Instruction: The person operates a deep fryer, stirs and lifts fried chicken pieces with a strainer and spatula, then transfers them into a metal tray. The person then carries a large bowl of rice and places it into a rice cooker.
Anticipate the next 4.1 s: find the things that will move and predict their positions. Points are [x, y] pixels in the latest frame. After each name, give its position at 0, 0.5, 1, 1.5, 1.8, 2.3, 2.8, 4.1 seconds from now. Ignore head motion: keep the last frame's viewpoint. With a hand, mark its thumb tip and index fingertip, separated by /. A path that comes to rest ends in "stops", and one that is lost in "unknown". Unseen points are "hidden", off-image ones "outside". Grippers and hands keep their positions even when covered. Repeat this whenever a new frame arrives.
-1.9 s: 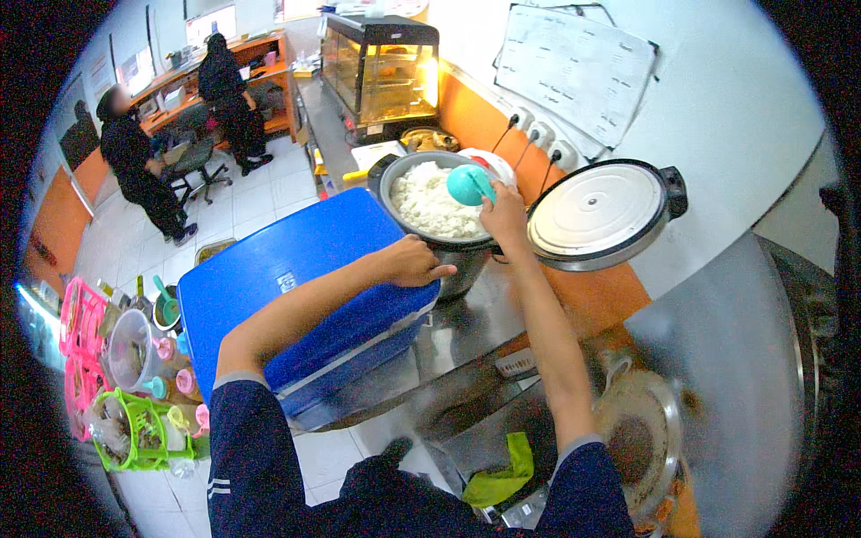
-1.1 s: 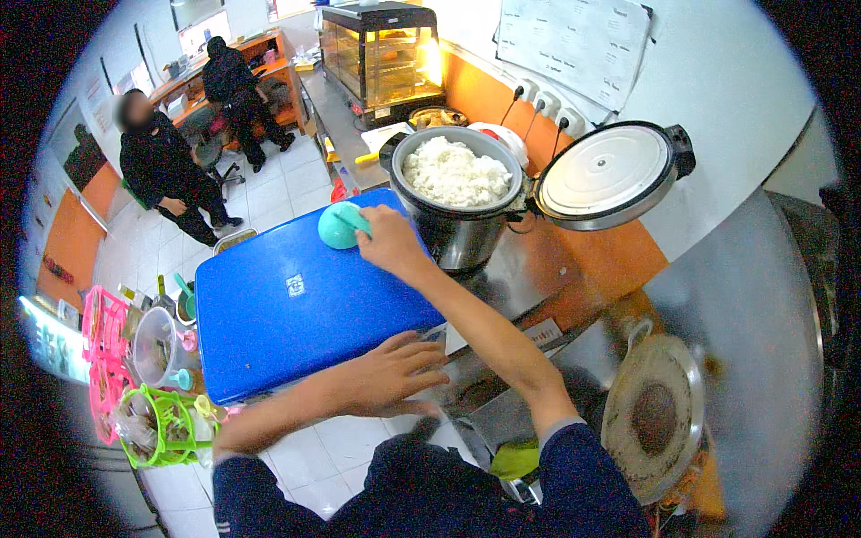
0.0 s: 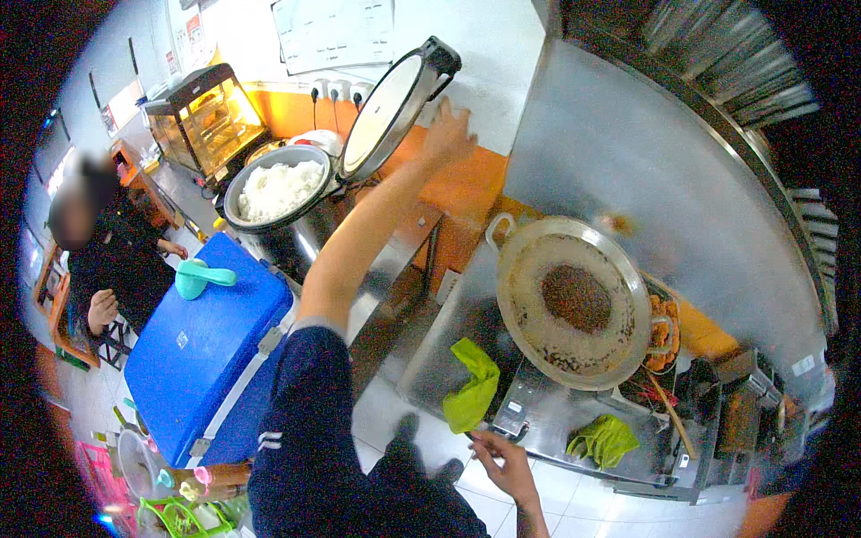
rice cooker lid: [387, 113] [365, 89] [282, 151] [277, 130] [301, 110] [383, 89] [395, 114] hidden
green cloth: [472, 386] [472, 386] [472, 386] [472, 386] [472, 386] [472, 386] [472, 386] [655, 406]
left hand: [472, 132]/[466, 108] [429, 61]/[410, 51] [291, 75]/[266, 76] [319, 74]/[295, 69] [365, 78]/[341, 65] [429, 90]/[413, 68] [448, 230]/[432, 214] [642, 434]/[647, 423]
right hand: [477, 447]/[475, 435] [525, 471]/[523, 466] [522, 437]/[520, 434] [529, 444]/[524, 440] [533, 476]/[527, 471] [508, 483]/[504, 480] [508, 523]/[504, 518] outside

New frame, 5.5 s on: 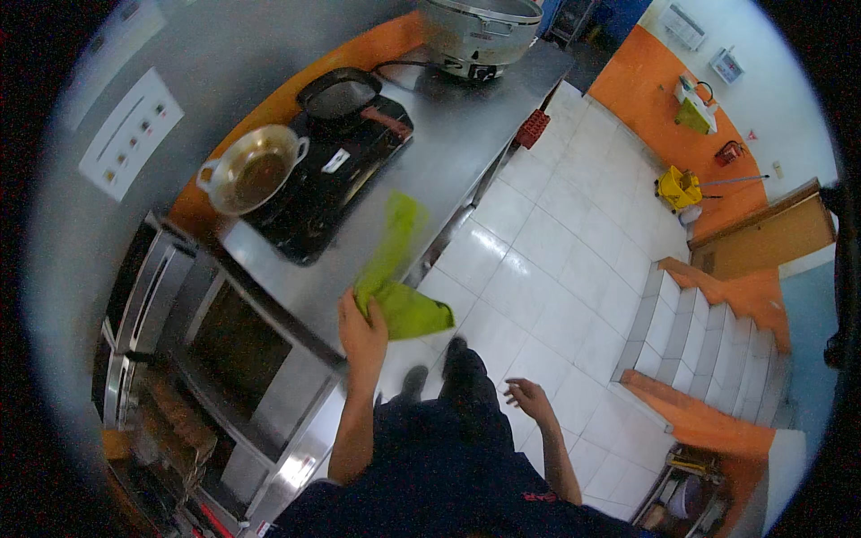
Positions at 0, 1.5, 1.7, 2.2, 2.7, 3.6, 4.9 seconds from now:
green cloth: [396, 285] [465, 116] [515, 147] [466, 128] [597, 125] [482, 117] [535, 80]
left hand: [373, 303]/[359, 288] [463, 131]/[463, 123] [507, 178]/[505, 173] [448, 139]/[436, 134] [584, 132]/[585, 124] [486, 141]/[475, 131] [545, 143]/[534, 153]
right hand: [508, 388]/[504, 383] [605, 178]/[601, 188] [601, 169]/[597, 176] [611, 141]/[608, 146] [624, 173]/[619, 180] [576, 125]/[572, 130] outside

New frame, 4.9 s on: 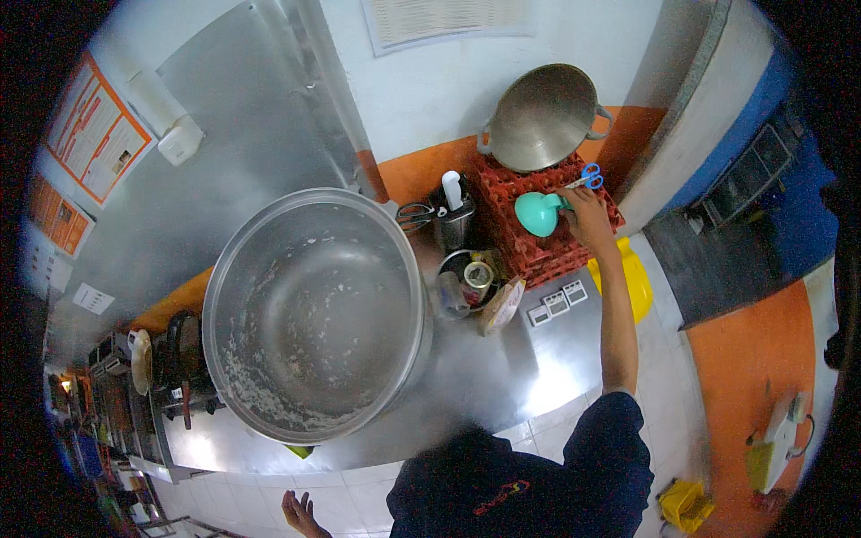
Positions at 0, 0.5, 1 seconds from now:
teal rice scoop: [541, 213] [557, 186] [276, 364]
left hand: [290, 497]/[285, 491] [285, 481]/[279, 471] [236, 428]/[232, 411]
right hand: [568, 211]/[561, 189] [577, 211]/[577, 184] [278, 362]/[266, 337]

